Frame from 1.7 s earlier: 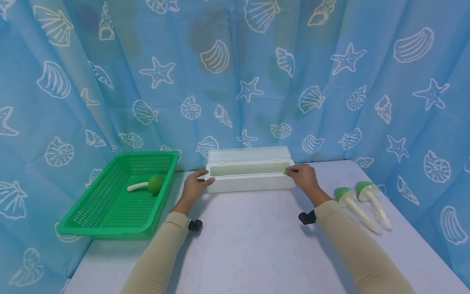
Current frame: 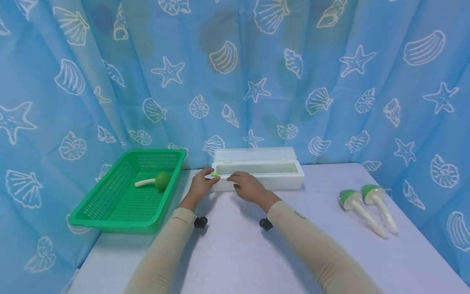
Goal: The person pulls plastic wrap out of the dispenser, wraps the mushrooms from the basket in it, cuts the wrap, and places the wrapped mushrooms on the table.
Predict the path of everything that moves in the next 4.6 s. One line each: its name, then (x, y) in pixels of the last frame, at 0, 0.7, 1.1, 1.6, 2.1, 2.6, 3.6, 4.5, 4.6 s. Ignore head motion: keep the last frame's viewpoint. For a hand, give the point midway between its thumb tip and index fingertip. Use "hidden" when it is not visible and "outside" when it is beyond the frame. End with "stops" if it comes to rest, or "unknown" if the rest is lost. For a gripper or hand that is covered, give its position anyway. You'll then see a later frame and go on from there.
clear plastic wrap: (257, 168) (256, 170) (258, 168) (259, 167) (262, 167) stops
left hand: (221, 172) (232, 168) (242, 171) (249, 169) (248, 170) (243, 171) (255, 172) (251, 169) (251, 168)
right hand: (235, 180) (286, 170) (282, 169) (279, 159) (282, 158) (284, 159) stops

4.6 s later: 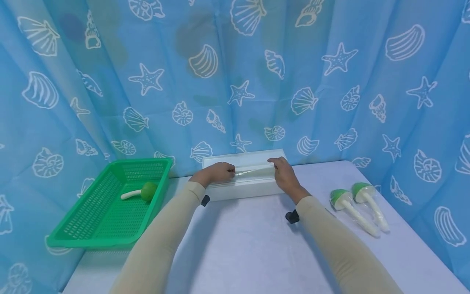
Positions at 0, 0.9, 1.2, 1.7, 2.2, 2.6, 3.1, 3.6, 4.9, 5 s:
clear plastic wrap: (251, 171) (247, 173) (247, 175) (243, 176) (240, 175) (242, 175) (244, 173) (245, 172) (243, 167) (243, 166)
left hand: (239, 173) (237, 173) (238, 174) (228, 178) (215, 176) (214, 178) (214, 174) (213, 167) (209, 158) (209, 157)
right hand: (274, 163) (265, 169) (265, 175) (265, 179) (266, 174) (274, 170) (278, 161) (286, 165) (282, 150) (282, 149)

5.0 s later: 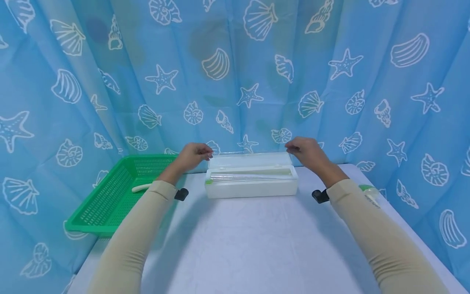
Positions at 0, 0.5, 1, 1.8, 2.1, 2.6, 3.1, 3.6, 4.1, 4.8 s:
clear plastic wrap: (250, 164) (249, 162) (248, 159) (252, 156) (251, 153) (249, 154) (247, 157) (250, 152) (250, 150) (250, 146)
left hand: (218, 154) (216, 155) (214, 148) (221, 137) (219, 134) (214, 136) (212, 139) (213, 125) (212, 121) (207, 118)
right hand: (288, 149) (285, 145) (285, 139) (291, 137) (291, 133) (288, 131) (284, 135) (292, 122) (293, 119) (297, 114)

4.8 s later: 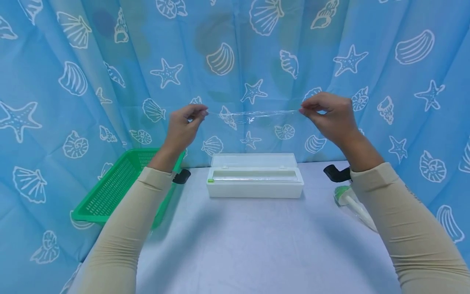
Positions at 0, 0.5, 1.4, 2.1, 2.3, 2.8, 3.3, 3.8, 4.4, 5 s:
clear plastic wrap: (254, 141) (255, 139) (257, 219) (255, 230) (252, 224) stops
left hand: (213, 113) (209, 115) (222, 234) (219, 274) unknown
right hand: (303, 110) (307, 107) (311, 225) (305, 276) unknown

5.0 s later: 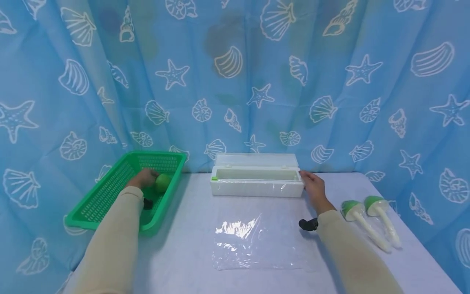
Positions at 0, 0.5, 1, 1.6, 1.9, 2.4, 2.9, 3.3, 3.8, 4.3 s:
green-capped mushroom with white stem: (159, 182) (157, 183) (151, 173) (170, 161) (188, 163) (215, 174) (236, 190) (253, 205) (269, 224) (275, 233)
left hand: (164, 177) (163, 179) (160, 169) (179, 161) (196, 164) (220, 174) (240, 189) (255, 204) (270, 222) (277, 233)

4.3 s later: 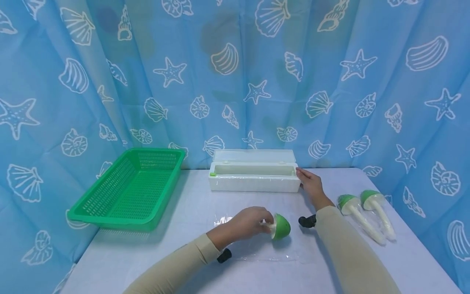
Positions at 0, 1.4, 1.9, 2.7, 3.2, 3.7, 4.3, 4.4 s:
clear plastic wrap: (254, 226) (254, 226) (257, 226) (258, 220) (257, 216) (257, 215) stops
green-capped mushroom with white stem: (272, 226) (269, 231) (269, 231) (269, 229) (266, 221) (266, 218) (265, 214) (264, 214)
left hand: (274, 226) (227, 251) (219, 254) (219, 233) (220, 221) (222, 222) (227, 222) (227, 220)
right hand: (299, 168) (308, 207) (305, 256) (307, 235) (304, 218) (298, 218) (292, 218) (292, 216)

